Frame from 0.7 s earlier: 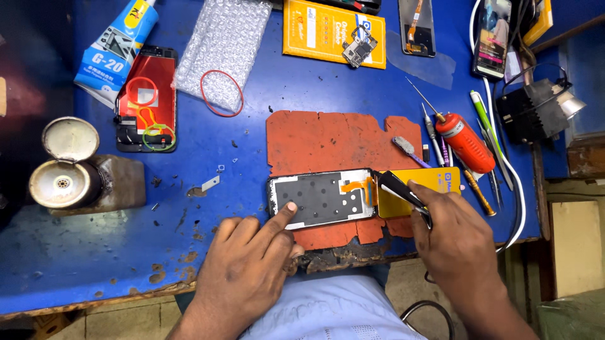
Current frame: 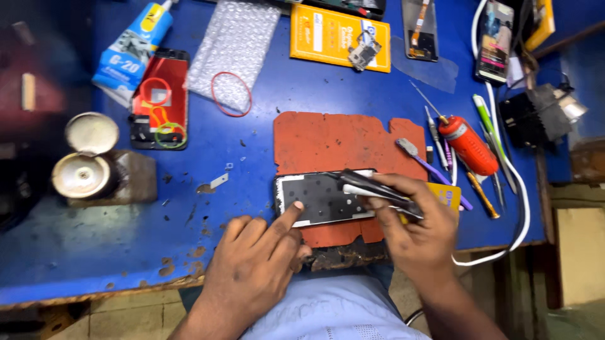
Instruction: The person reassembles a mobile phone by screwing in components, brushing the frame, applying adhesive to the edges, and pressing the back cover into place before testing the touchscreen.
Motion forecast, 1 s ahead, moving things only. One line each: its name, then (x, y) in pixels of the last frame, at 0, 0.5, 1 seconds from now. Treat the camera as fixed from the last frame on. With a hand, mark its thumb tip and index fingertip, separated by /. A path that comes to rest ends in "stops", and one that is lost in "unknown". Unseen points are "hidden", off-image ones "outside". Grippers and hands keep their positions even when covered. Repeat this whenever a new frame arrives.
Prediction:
black adhesive tube: (376, 190) (315, 193) (313, 193)
left hand: (305, 252)/(291, 244) (290, 268)/(276, 257) (291, 265)/(276, 254)
right hand: (375, 196)/(378, 176) (322, 202)/(320, 182) (318, 204)/(318, 183)

